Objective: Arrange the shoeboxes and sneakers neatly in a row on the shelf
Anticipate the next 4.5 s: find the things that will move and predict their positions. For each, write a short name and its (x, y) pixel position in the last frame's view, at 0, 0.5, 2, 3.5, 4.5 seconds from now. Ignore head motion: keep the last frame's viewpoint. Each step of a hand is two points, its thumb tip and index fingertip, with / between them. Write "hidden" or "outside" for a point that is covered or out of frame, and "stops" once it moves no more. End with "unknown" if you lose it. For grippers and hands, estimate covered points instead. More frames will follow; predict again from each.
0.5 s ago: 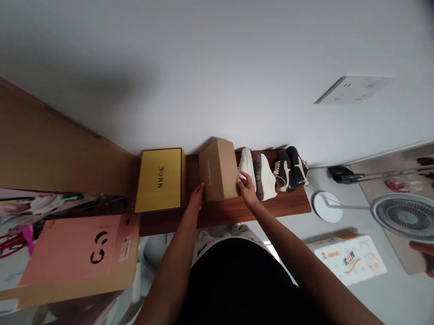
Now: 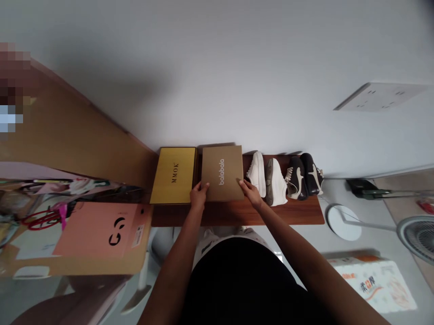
white sneaker: (257, 173) (257, 173) (255, 173) (249, 169) (247, 172)
white sneaker: (275, 182) (275, 182) (274, 181) (267, 170) (267, 171)
left hand: (208, 184)/(203, 181) (207, 184)/(202, 181) (255, 191)/(247, 184) (257, 188)/(255, 187) (269, 188)/(269, 184)
right hand: (240, 183)/(238, 181) (236, 181)/(234, 182) (286, 198)/(284, 198) (266, 192)/(266, 189) (277, 191)/(275, 188)

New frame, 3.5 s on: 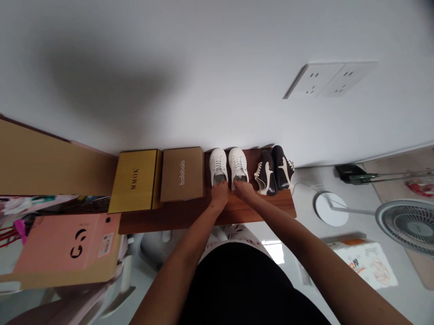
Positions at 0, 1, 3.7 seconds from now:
black sneaker with cream stripe: (266, 172) (266, 172) (259, 164)
left hand: (225, 188)/(225, 187) (236, 188)/(237, 183) (263, 182)/(264, 178)
right hand: (234, 191)/(235, 188) (243, 190)/(244, 186) (273, 183)/(272, 181)

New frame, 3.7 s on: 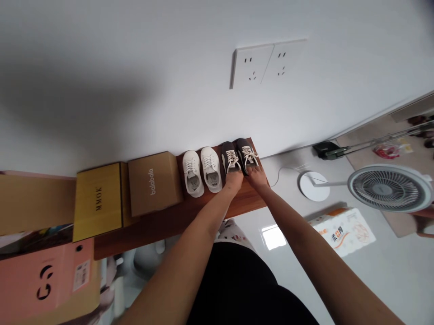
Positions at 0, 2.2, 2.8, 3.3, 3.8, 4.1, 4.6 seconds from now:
yellow MMOK shoebox: (100, 200) (100, 200) (104, 201) (90, 204) (100, 201) stops
brown balabala shoebox: (153, 182) (153, 182) (157, 183) (142, 186) (156, 181) stops

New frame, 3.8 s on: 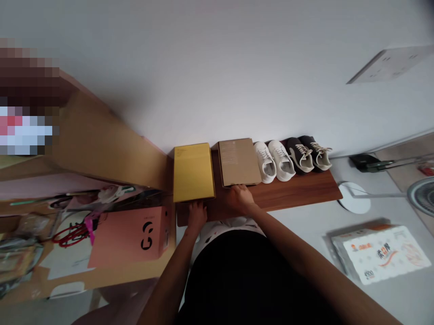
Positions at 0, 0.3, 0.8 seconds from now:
left hand: (204, 208)/(203, 202) (217, 207)/(212, 199) (275, 170)/(273, 170)
right hand: (236, 194)/(231, 190) (258, 199)/(255, 192) (281, 171)/(279, 170)

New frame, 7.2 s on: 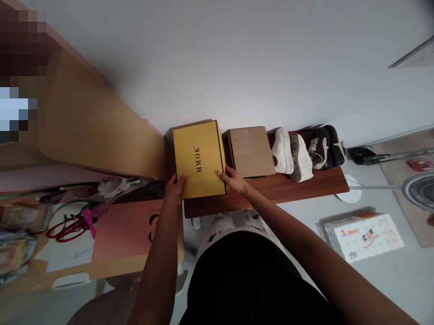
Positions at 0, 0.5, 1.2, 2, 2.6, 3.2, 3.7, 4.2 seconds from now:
left hand: (187, 175)/(183, 171) (192, 173)/(188, 170) (199, 167)/(187, 160) (239, 158)/(234, 158) (245, 165)/(235, 160) (253, 168)/(241, 160) (242, 165)/(238, 161) (240, 168)/(238, 167)
right hand: (217, 172)/(218, 167) (218, 170)/(220, 164) (235, 170)/(236, 161) (260, 155)/(264, 154) (271, 159)/(265, 158) (264, 167)/(256, 161) (272, 164)/(263, 158) (281, 163)/(278, 152)

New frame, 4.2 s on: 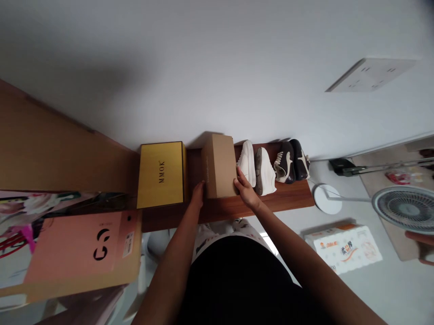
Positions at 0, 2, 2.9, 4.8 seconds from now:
brown balabala shoebox: (220, 165) (209, 166) stops
white sneaker: (265, 172) (265, 172) (263, 171) (256, 159)
left hand: (204, 181)/(205, 180) (195, 179)/(190, 176) (250, 181)/(244, 180) (249, 181)/(247, 178)
right hand: (234, 180)/(237, 166) (225, 170)/(224, 168) (264, 192)/(265, 189) (255, 179)/(253, 179)

